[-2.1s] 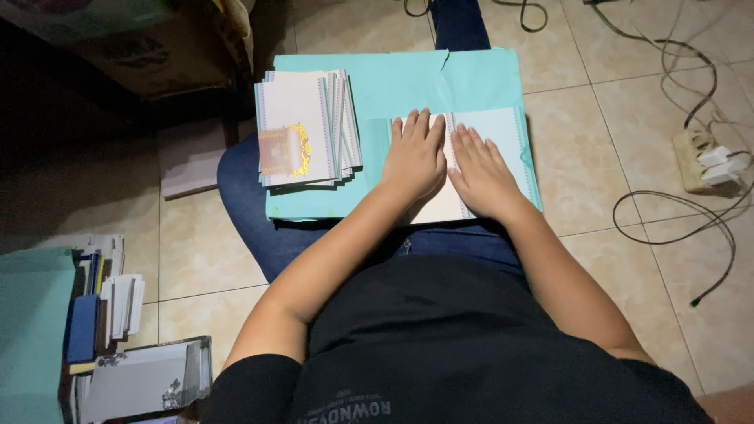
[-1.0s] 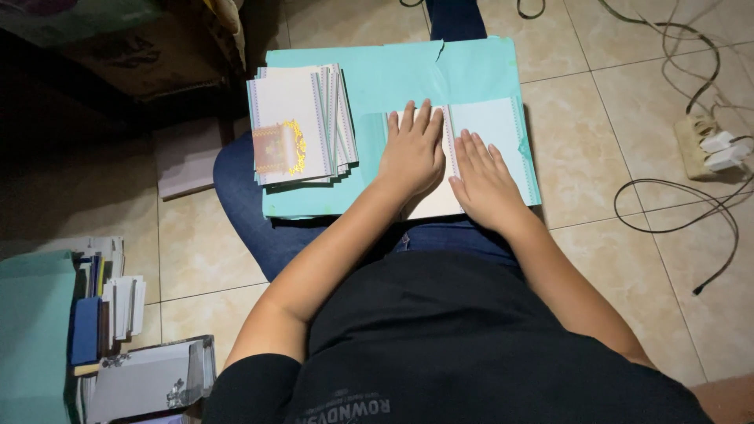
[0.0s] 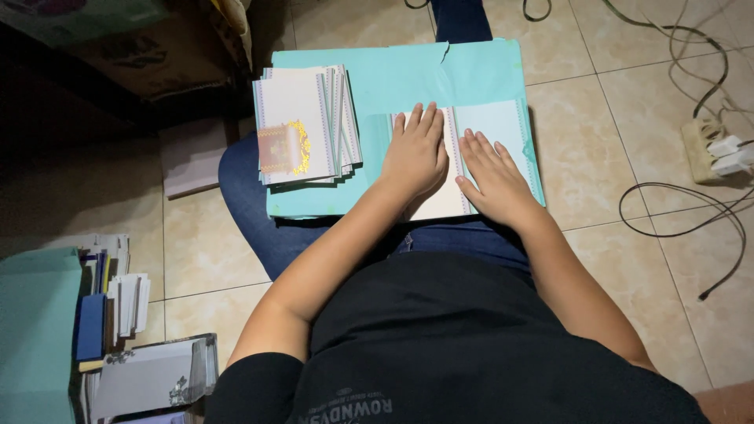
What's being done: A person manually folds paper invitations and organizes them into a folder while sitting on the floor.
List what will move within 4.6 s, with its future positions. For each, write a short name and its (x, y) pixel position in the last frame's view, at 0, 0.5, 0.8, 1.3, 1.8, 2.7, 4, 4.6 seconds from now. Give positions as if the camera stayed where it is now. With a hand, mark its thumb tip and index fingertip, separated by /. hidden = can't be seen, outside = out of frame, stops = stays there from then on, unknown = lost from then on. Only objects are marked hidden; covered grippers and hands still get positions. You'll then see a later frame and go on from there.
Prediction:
cream and teal invitation card: (429, 164) (429, 165) (429, 164) (427, 164) (430, 165) (426, 165) (429, 166) (492, 139)
left hand: (440, 142)/(439, 111) (440, 144)/(443, 114) (441, 144)/(444, 114) (441, 144)/(442, 114) (441, 140)/(441, 112) (450, 137)/(458, 110) (446, 123)/(446, 103) (516, 152)/(519, 79)
right hand: (458, 177)/(461, 140) (455, 168)/(461, 132) (455, 175)/(462, 138) (454, 169)/(460, 133) (456, 183)/(459, 148) (462, 183)/(456, 149) (468, 195)/(466, 158) (541, 174)/(535, 156)

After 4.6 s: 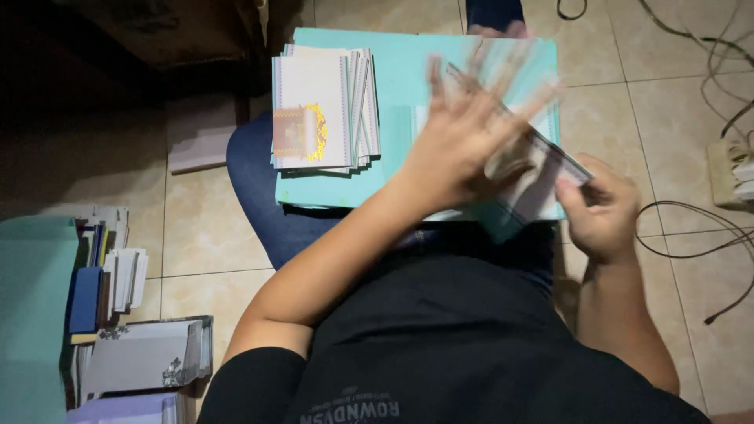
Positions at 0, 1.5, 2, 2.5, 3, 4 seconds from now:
cream and teal invitation card: (518, 147) (445, 186) (449, 184) (439, 174) stops
left hand: (542, 163)/(556, 89) (467, 174)/(470, 138) (467, 171)/(467, 138) (458, 163)/(455, 130) (454, 171)/(452, 133) (451, 164)/(449, 132)
right hand: (565, 187)/(560, 168) (477, 209)/(472, 178) (481, 241)/(475, 175) (479, 176)/(460, 145) (474, 155)/(459, 127) (484, 201)/(467, 169)

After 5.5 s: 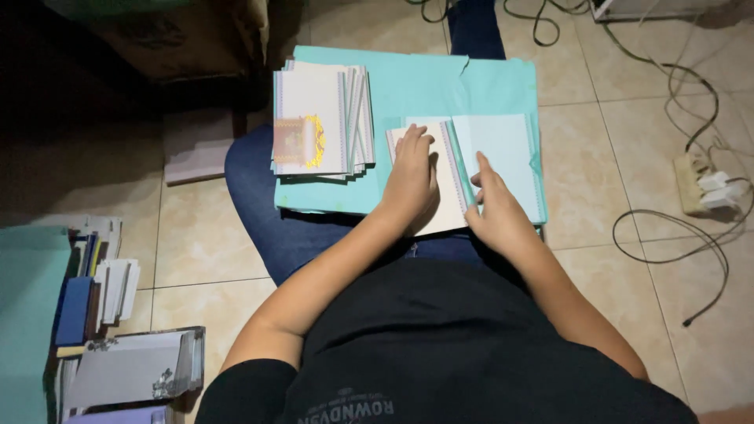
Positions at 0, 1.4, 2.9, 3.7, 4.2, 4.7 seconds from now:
cream and teal invitation card: (434, 177) (430, 175) (429, 172) (416, 145) (307, 123) (313, 113)
left hand: (432, 155)/(432, 140) (448, 157)/(438, 126) (467, 234)/(448, 159) (390, 179)/(375, 142) (295, 141)/(274, 122) (468, 192)/(472, 156)
right hand: (476, 210)/(482, 154) (463, 172)/(454, 142) (475, 204)/(465, 171) (429, 166)/(432, 155) (463, 162)/(463, 145) (507, 185)/(547, 162)

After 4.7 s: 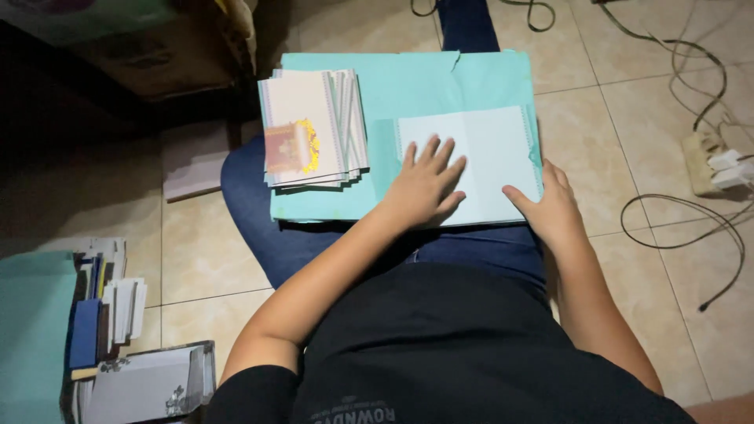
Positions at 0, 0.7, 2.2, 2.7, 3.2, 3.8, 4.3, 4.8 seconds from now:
cream and teal invitation card: (464, 167) (445, 170) (433, 171) stops
left hand: (462, 196)/(463, 159) (425, 148)/(403, 108) (444, 142)/(441, 115) (446, 142)/(438, 114) (445, 143)/(439, 115) (452, 146)/(449, 111) (450, 151)/(444, 119) (456, 175)/(458, 143)
right hand: (502, 186)/(542, 159) (467, 196)/(457, 171) (472, 189)/(463, 159) (466, 140)/(460, 114) (469, 173)/(461, 146) (475, 208)/(467, 174) (474, 175)/(466, 147) (469, 154)/(466, 124)

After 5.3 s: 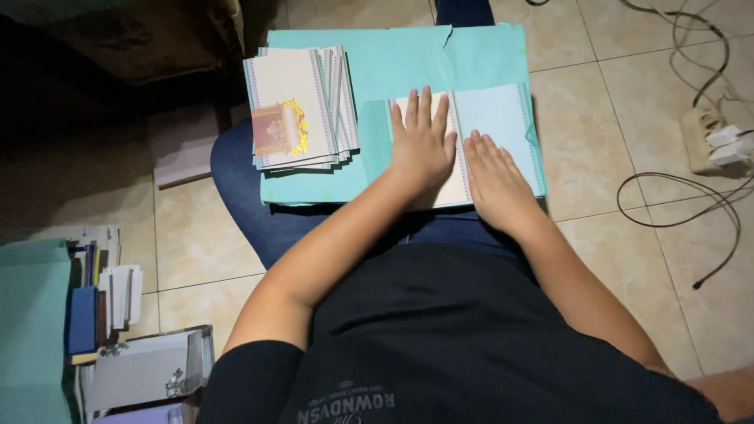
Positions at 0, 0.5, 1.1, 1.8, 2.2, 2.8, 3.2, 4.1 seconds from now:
cream and teal invitation card: (429, 151) (431, 151) (428, 152) (385, 105) (306, 109) (451, 193) (435, 151) (422, 159)
left hand: (453, 133)/(443, 100) (441, 162)/(438, 125) (457, 190)/(468, 155) (363, 155)/(383, 124) (331, 159)/(338, 122) (390, 169)/(383, 175) (352, 101)/(341, 61) (435, 148)/(431, 112)
right hand: (473, 173)/(469, 141) (469, 154)/(458, 126) (468, 116)/(455, 92) (468, 110)/(463, 97) (464, 112)/(463, 102) (524, 109)/(470, 123) (485, 172)/(478, 136) (465, 170)/(447, 137)

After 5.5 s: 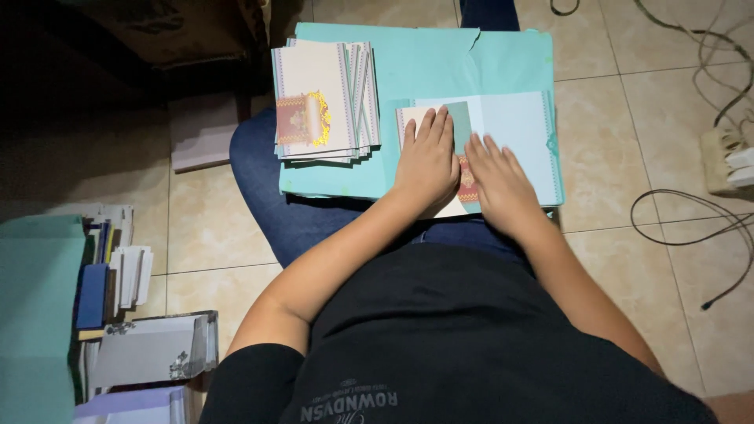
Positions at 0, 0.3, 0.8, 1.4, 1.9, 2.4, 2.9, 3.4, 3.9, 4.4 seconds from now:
left hand: (450, 153)/(448, 118) (450, 154)/(447, 120) (447, 153)/(445, 119) (443, 150)/(444, 118) (441, 146)/(448, 119) (462, 149)/(461, 151) (453, 155)/(454, 122) (453, 153)/(448, 120) stops
right hand: (480, 176)/(467, 143) (473, 163)/(460, 131) (485, 200)/(470, 165) (475, 168)/(465, 138) (485, 193)/(499, 132) (502, 167)/(494, 129) (473, 183)/(469, 139) (467, 157)/(458, 125) (463, 146)/(457, 114) (472, 183)/(463, 149)

